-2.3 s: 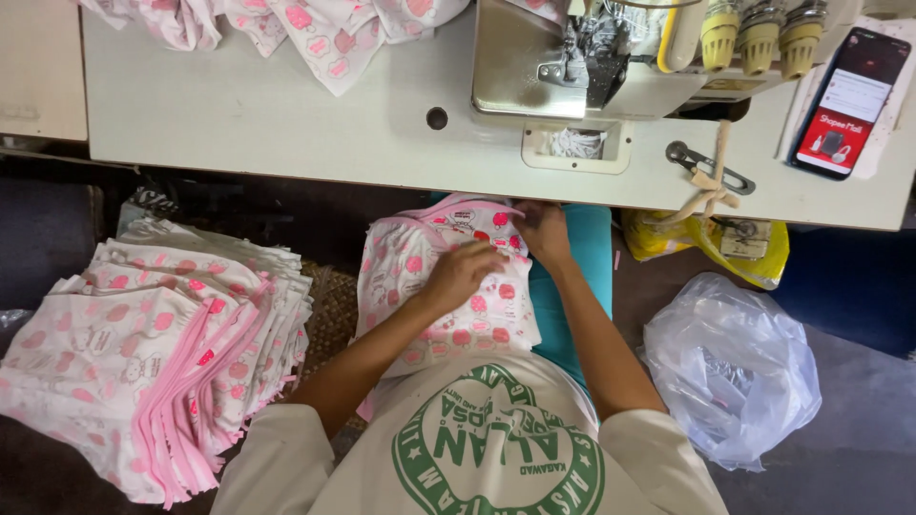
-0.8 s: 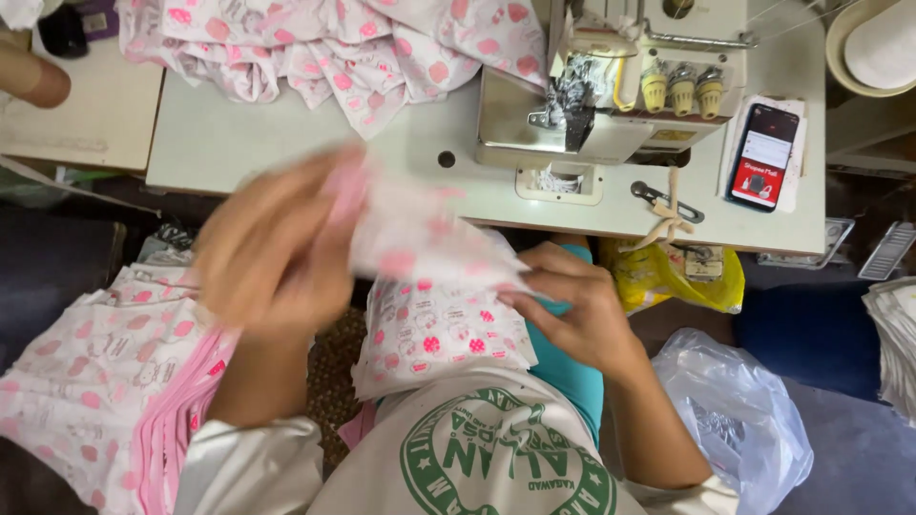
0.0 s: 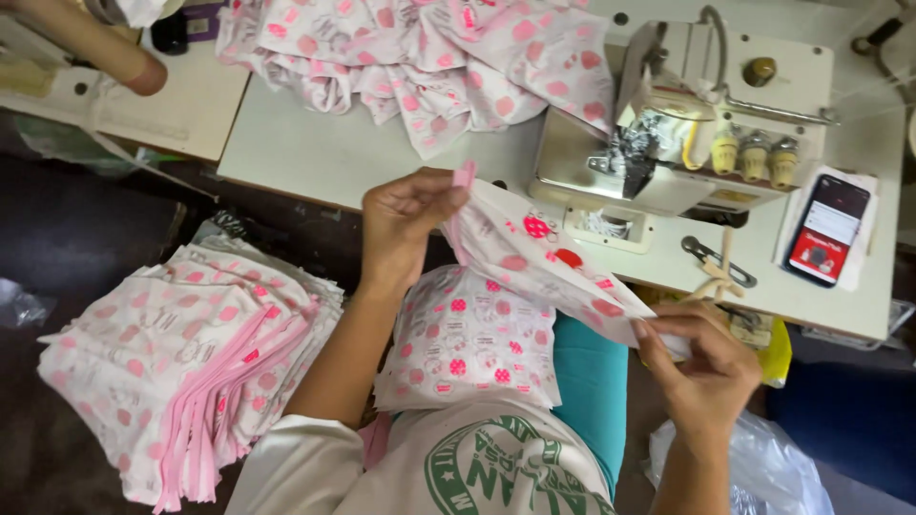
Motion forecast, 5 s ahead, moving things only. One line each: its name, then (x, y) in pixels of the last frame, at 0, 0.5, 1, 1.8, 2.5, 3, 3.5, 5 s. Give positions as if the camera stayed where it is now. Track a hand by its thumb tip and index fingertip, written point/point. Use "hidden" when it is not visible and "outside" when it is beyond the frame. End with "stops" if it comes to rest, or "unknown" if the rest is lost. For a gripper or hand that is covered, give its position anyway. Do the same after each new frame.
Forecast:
white and pink printed fabric piece with pink trim: (537, 265) (565, 235) (515, 199) (558, 175) (530, 165) (541, 178) (534, 169) hidden
left hand: (465, 197)/(458, 179) (592, 120)/(578, 100) (603, 176)/(604, 169) (571, 148)/(553, 110) (585, 208)/(593, 183) (576, 275)/(578, 277) (594, 209)/(602, 185) unknown
right hand: (636, 323)/(646, 325) (626, 338)/(650, 336) (595, 226)/(594, 222) (597, 207)/(599, 210) (571, 263)/(569, 270) (579, 267)/(577, 264) (579, 265)/(577, 266) (624, 297)/(619, 323)

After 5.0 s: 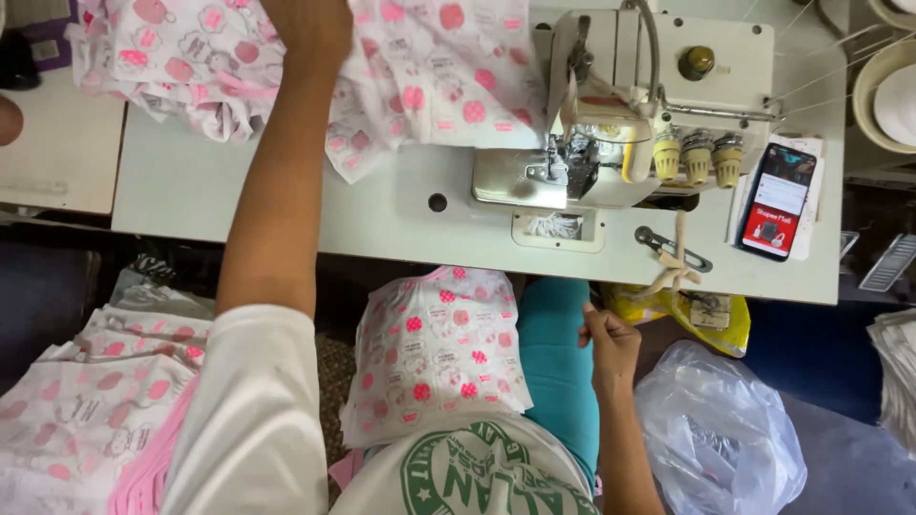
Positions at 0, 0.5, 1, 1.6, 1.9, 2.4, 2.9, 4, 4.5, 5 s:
white and pink printed fabric piece with pink trim: (437, 351) (443, 363) (451, 370) (449, 369) (456, 377) (461, 396) (506, 317) (519, 227) (465, 198) (469, 201)
right hand: (584, 306)/(582, 335) (503, 401)/(497, 388) (523, 307)/(523, 303) (502, 302)/(499, 294) (506, 316)/(509, 306) (513, 363)/(516, 363) (558, 308)/(580, 294) (543, 242)/(546, 254) (513, 266)/(514, 270) (533, 286)/(524, 286)

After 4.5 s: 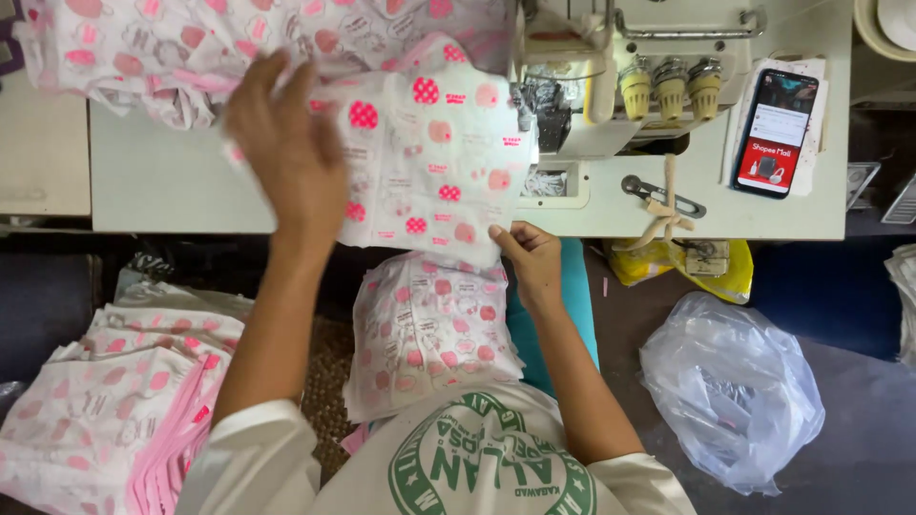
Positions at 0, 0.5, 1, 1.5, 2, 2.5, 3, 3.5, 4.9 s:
white and pink printed fabric piece with pink trim: (415, 157) (427, 158) (428, 169) (435, 164) (446, 152) (445, 112) (422, 83) (379, 24) (363, 80)
left hand: (335, 115)/(319, 81) (496, 266)/(501, 260) (512, 281)/(524, 278) (511, 282)/(511, 243) (467, 207)/(483, 195) (439, 138)/(475, 119) (406, 54)/(398, 30) outside (469, 309)/(485, 313)
right hand: (490, 227)/(492, 231) (512, 246)/(504, 246) (518, 263)/(518, 249) (518, 254)/(519, 256) (518, 223)/(519, 226) (525, 156)/(522, 180) (552, 204)/(564, 245) (595, 259)/(595, 287) (493, 250)/(506, 241)

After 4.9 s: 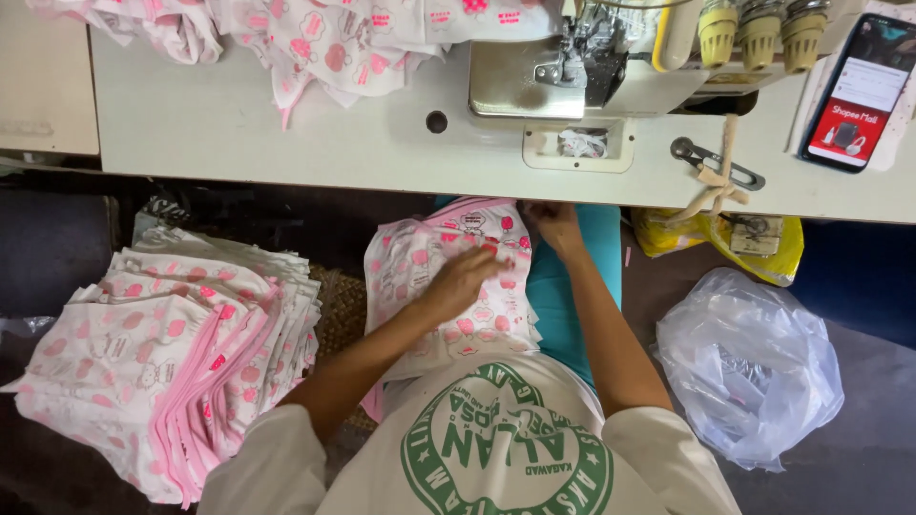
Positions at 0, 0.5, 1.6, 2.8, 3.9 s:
white and pink printed fabric piece with pink trim: (447, 286) (439, 296) (340, 490) (458, 115) (510, 102)
left hand: (489, 270)/(506, 275) (500, 259)/(500, 259) (338, 257)/(327, 262) (536, 48)/(528, 34) (477, 178)/(455, 148)
right hand: (517, 209)/(531, 200) (510, 220)/(509, 213) (485, 338)/(492, 337) (551, 175)/(584, 147) (540, 139)/(543, 158)

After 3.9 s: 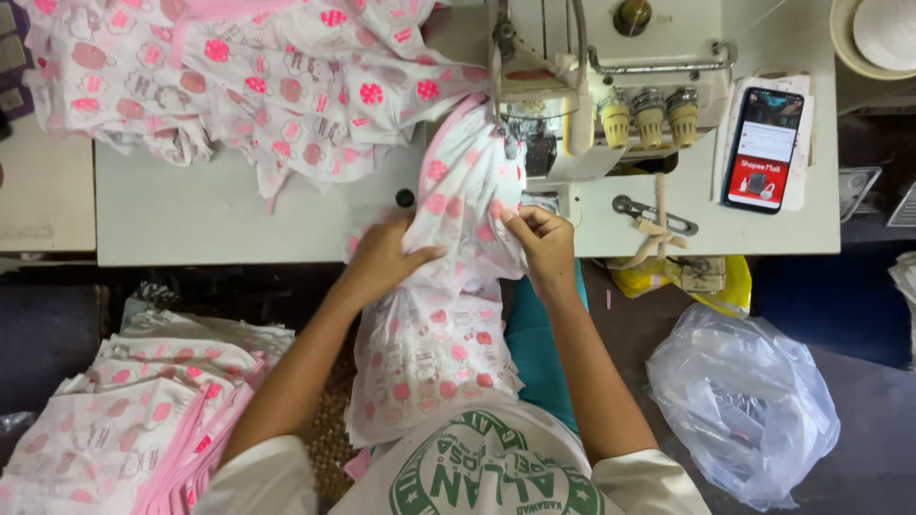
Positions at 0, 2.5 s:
white and pink printed fabric piece with pink trim: (458, 200) (377, 129)
left hand: (447, 251)/(427, 226) (319, 105)/(318, 119)
right hand: (499, 213)/(504, 229) (496, 354)/(494, 351)

